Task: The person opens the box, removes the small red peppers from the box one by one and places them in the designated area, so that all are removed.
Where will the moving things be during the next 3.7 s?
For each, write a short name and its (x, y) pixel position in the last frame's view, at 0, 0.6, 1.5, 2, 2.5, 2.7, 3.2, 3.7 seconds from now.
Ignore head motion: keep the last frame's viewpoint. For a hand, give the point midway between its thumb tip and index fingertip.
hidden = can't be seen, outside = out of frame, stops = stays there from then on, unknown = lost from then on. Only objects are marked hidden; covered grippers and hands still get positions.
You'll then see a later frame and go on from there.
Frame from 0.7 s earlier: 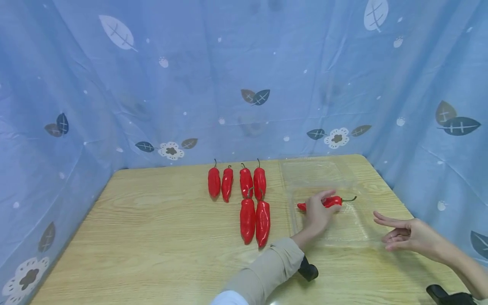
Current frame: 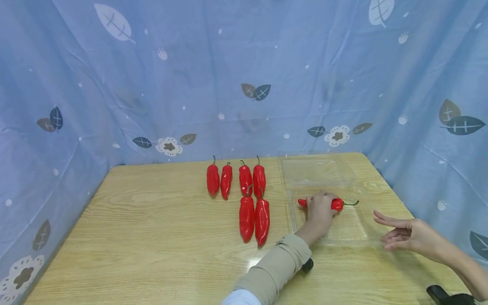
red pepper: (323, 204) (329, 214) (333, 200) (300, 199) (244, 215) (233, 220) (222, 216) (222, 214)
left hand: (341, 205) (346, 215) (351, 200) (313, 195) (254, 204) (240, 205) (224, 201) (223, 201)

